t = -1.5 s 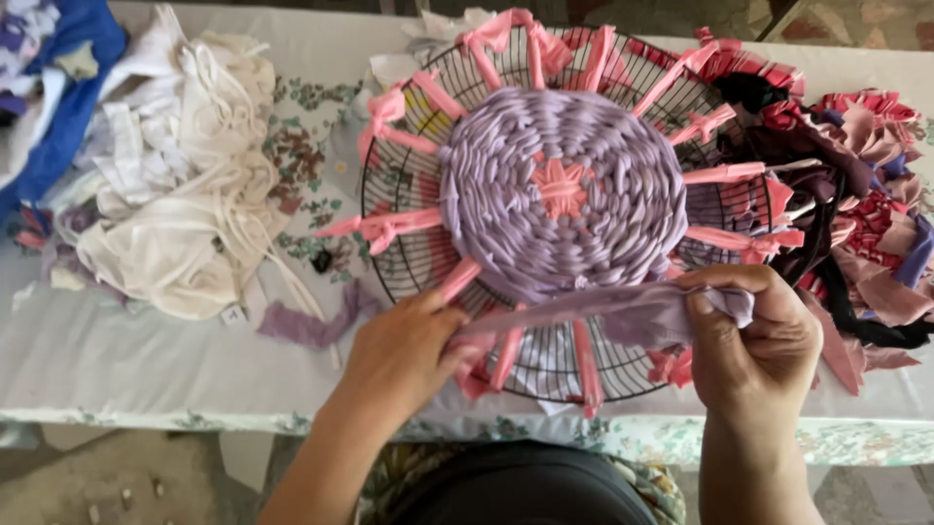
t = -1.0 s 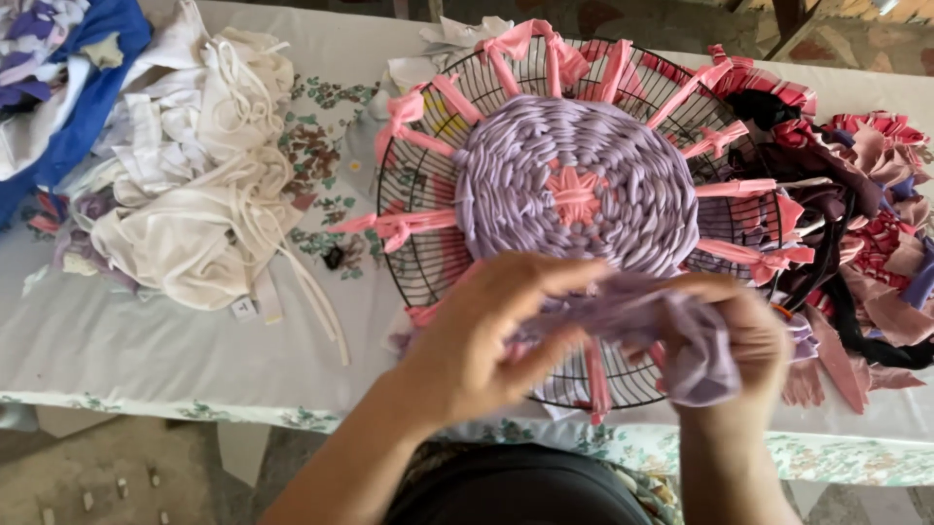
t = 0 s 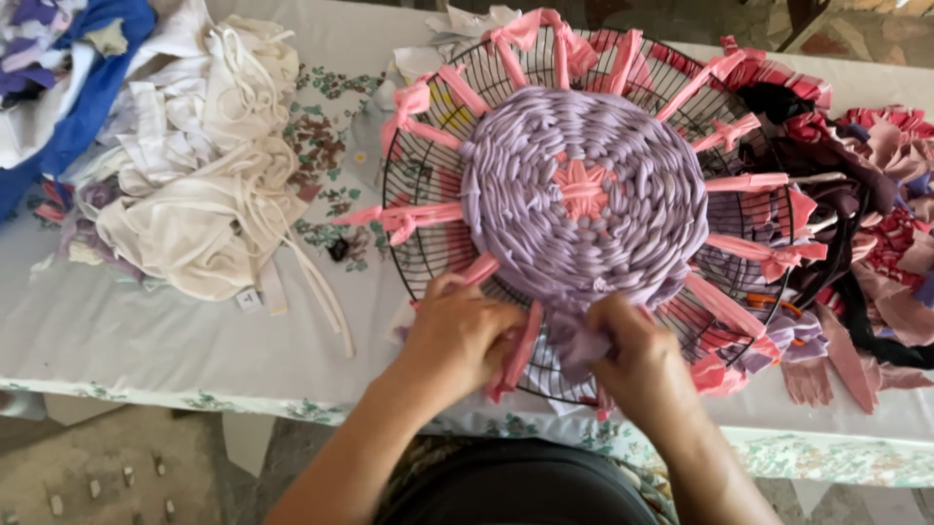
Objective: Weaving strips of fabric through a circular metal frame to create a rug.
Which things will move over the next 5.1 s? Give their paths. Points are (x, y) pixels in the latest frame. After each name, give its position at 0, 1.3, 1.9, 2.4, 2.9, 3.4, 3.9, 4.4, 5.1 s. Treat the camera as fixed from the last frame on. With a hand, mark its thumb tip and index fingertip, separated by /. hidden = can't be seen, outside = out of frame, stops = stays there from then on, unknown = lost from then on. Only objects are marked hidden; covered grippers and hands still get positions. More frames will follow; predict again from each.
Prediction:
lilac fabric strip: (575, 338) (419, 294) (390, 261) (425, 268) (416, 272) (564, 343) (550, 327) (539, 320) (581, 327)
left hand: (508, 350)/(514, 335) (386, 263)/(391, 246) (477, 274)/(497, 255) (558, 340)/(545, 329) (544, 318)/(523, 312) (537, 357)/(552, 323) (526, 312)/(527, 307) (512, 306)/(514, 302) (543, 322)/(535, 326)
right hand: (591, 357)/(595, 326) (613, 347)/(636, 326) (655, 329)/(657, 307) (651, 332)/(652, 327) (688, 312)/(698, 286) (729, 286)/(738, 260) (584, 345)/(589, 334) (580, 338)/(586, 333) (552, 387)/(572, 362)

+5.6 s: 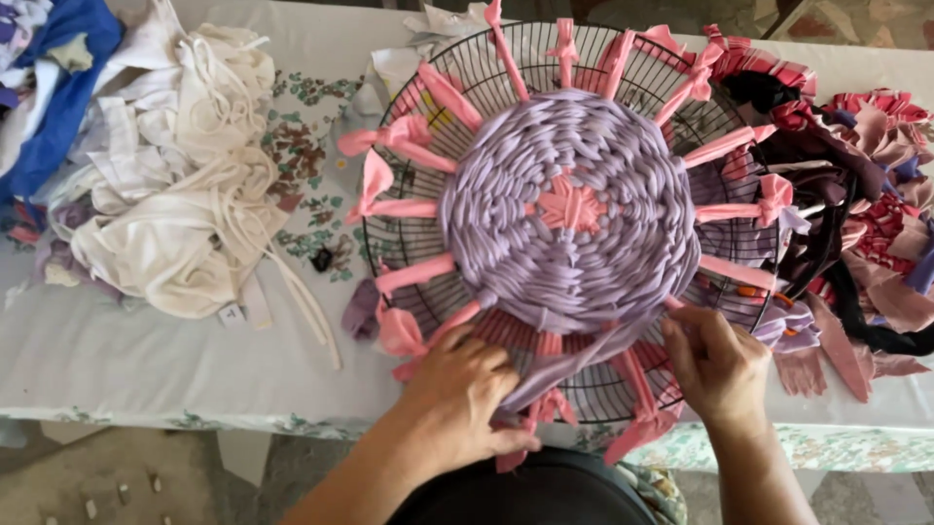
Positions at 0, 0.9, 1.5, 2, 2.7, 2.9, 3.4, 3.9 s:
lilac fabric strip: (562, 366) (395, 342) (689, 433) (581, 334) (609, 366) (400, 311) (494, 329) (513, 318)
left hand: (532, 443)/(504, 392) (274, 311)/(290, 269) (619, 468)/(668, 444) (523, 366)/(515, 348) (513, 341)/(503, 331) (261, 283)/(286, 254) (453, 301)/(458, 282) (497, 315)/(499, 317)
right hand: (671, 323)/(681, 318) (557, 369)/(558, 366) (634, 407)/(642, 380) (593, 358)/(596, 344) (636, 353)/(629, 344) (653, 347)/(650, 339) (608, 365)/(601, 335) (596, 360)/(598, 327)

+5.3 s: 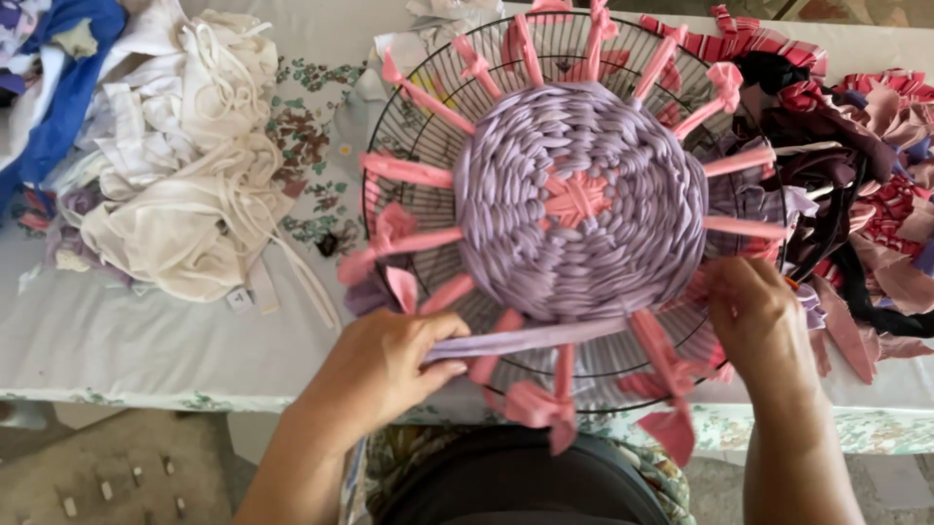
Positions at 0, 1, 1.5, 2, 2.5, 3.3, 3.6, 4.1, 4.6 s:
lilac fabric strip: (511, 341) (642, 361) (659, 362) (563, 373) (543, 377) (376, 236) (409, 252) (496, 310) (522, 318)
left hand: (450, 368)/(458, 349) (588, 368)/(581, 297) (564, 397)/(547, 380) (499, 334)/(506, 327) (519, 346)/(509, 346) (318, 214)/(289, 195) (510, 329)/(511, 320) (478, 297)/(464, 302) (502, 325)/(492, 325)
right hand: (726, 288)/(711, 280) (667, 345)/(659, 317) (748, 372)/(789, 340) (579, 369)/(568, 358) (545, 352)/(542, 351) (623, 336)/(637, 319) (617, 346)/(618, 333) (613, 353)/(603, 330) (693, 271)/(713, 306)

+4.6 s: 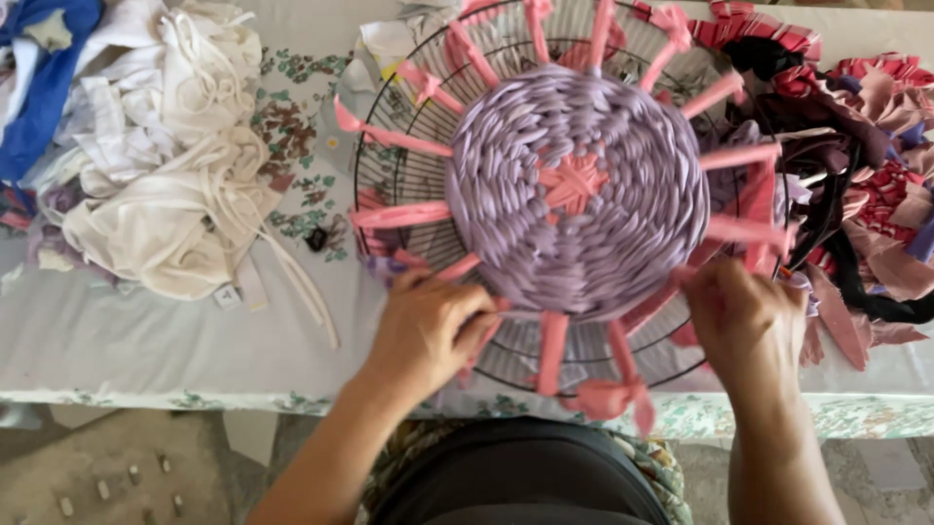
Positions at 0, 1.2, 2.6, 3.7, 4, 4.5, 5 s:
lilac fabric strip: (514, 314) (499, 264) (743, 292) (726, 297) (727, 296) (720, 295) (644, 309)
left hand: (494, 321)/(484, 321) (448, 274)/(464, 254) (584, 305)/(576, 302) (571, 323)/(564, 307) (572, 318)/(566, 300) (572, 310)/(565, 294) (563, 301)/(561, 294)
right hand: (687, 263)/(707, 298) (583, 378)/(581, 294) (895, 282)/(914, 252) (588, 327)/(597, 332) (576, 329)/(601, 337) (588, 341)/(598, 331) (638, 322)/(665, 302)

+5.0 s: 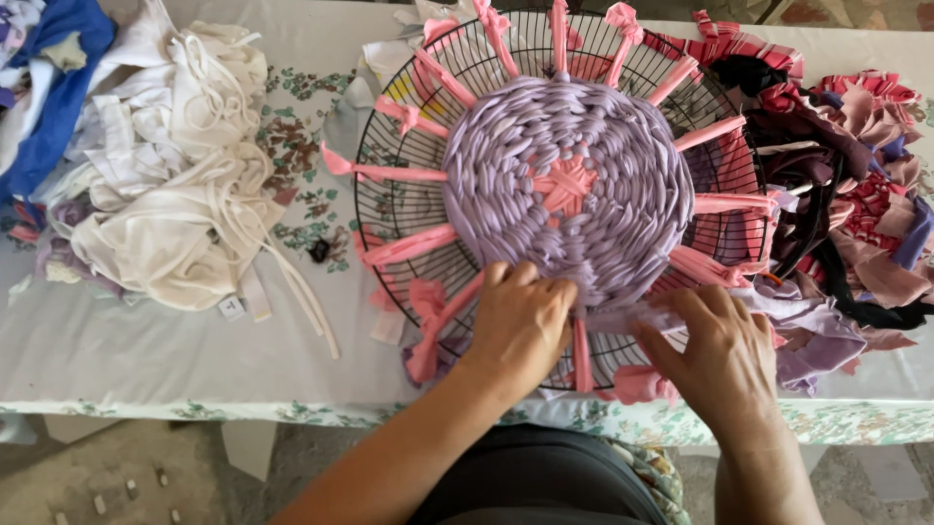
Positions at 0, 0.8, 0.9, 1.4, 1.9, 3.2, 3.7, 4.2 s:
lilac fabric strip: (642, 315) (639, 316) (638, 318) (543, 343) (530, 333) (645, 448) (665, 367) (587, 317)
left hand: (563, 308)/(562, 301) (568, 333)/(563, 324) (565, 336)/(559, 326) (498, 344)/(522, 296) (450, 356)/(457, 345) (677, 395)/(696, 293) (554, 338)/(559, 321) (559, 339)/(565, 315)
right hand: (636, 328)/(662, 308) (671, 302)/(701, 283) (682, 294)/(704, 280) (722, 269)/(730, 271) (730, 257)/(736, 262) (652, 407)/(615, 316) (664, 342)/(672, 327) (581, 353)/(579, 319)

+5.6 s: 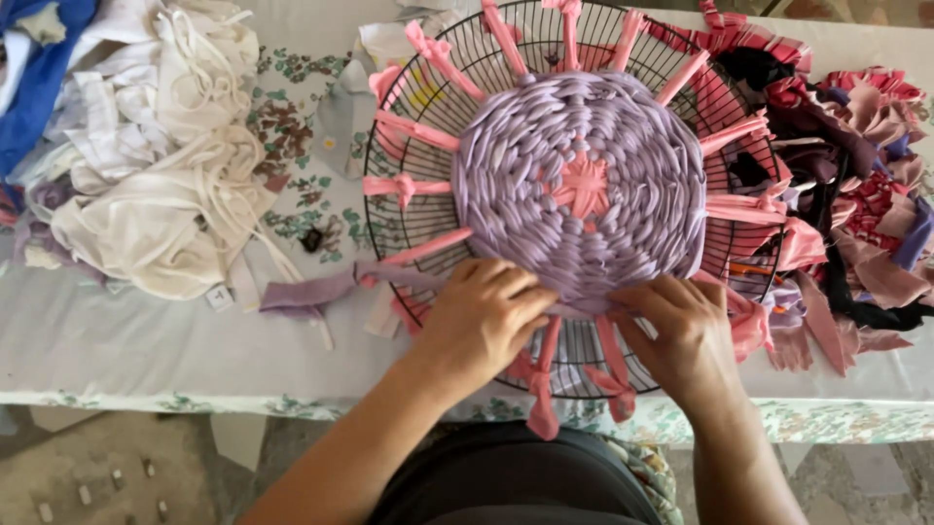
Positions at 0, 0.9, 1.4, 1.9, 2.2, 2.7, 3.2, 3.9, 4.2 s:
lilac fabric strip: (358, 281) (551, 324) (464, 302) (602, 357) (549, 338) (446, 301) (354, 291) stops
left hand: (538, 317)/(545, 299) (515, 335)/(513, 329) (377, 312)/(392, 279) (508, 359)/(529, 342) (535, 346)/(530, 342) (381, 281)/(374, 285) (484, 316)/(498, 298) (522, 324)/(523, 323) (521, 333)/(510, 330)
right hand: (616, 316)/(616, 299) (688, 304)/(677, 299) (674, 317)/(680, 288) (580, 367)/(598, 352) (556, 365)/(557, 353) (661, 321)/(659, 309) (611, 345)/(619, 334) (566, 333)/(572, 304) (564, 335)/(565, 321)

